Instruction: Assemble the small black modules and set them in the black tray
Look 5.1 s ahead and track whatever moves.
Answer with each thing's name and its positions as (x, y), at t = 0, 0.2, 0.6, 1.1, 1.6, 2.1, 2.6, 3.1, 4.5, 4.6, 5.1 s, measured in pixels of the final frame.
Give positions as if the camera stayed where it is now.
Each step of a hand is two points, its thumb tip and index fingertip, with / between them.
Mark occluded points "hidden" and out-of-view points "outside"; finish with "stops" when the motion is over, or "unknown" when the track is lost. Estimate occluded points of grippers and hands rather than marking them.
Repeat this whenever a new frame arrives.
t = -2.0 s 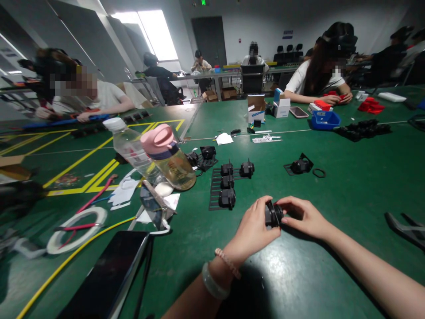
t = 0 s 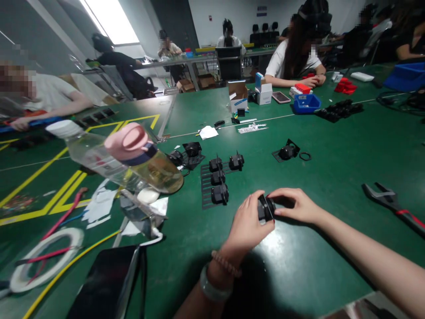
left hand: (270, 222)/(266, 194) (273, 227)/(269, 200) (274, 229)/(270, 201) (275, 229)/(270, 202) (276, 229)/(270, 202) (276, 228)/(270, 201) (276, 227)/(269, 201) stops
right hand: (278, 215)/(270, 199) (281, 219)/(271, 202) (281, 221)/(271, 204) (283, 224)/(271, 204) (283, 223)/(271, 203) (282, 221)/(272, 203) (282, 221)/(271, 203) (283, 221)/(272, 204) (285, 221)/(276, 203) stops

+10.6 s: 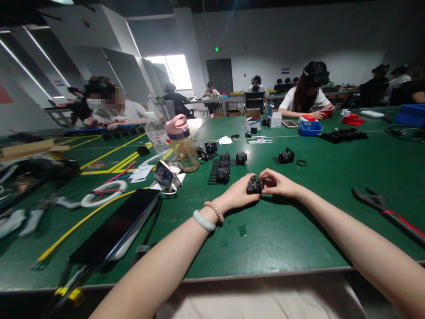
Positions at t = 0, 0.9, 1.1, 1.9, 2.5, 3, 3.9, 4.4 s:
right hand: (265, 194)/(261, 180) (264, 191)/(260, 182) (263, 189)/(260, 183) (263, 184)/(261, 186) (264, 190)/(259, 177) (264, 195)/(259, 182) (263, 188)/(259, 185) (263, 188)/(261, 186)

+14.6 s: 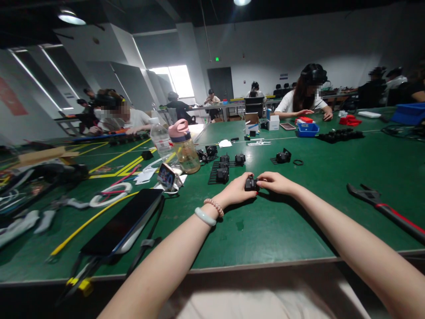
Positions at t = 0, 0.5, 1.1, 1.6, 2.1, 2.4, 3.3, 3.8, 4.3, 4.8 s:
right hand: (259, 184)/(257, 184) (259, 183)/(260, 188) (259, 182)/(261, 189) (259, 189)/(256, 178) (260, 193)/(256, 181) (260, 192)/(256, 181) (259, 185)/(256, 184) (259, 183)/(259, 187) stops

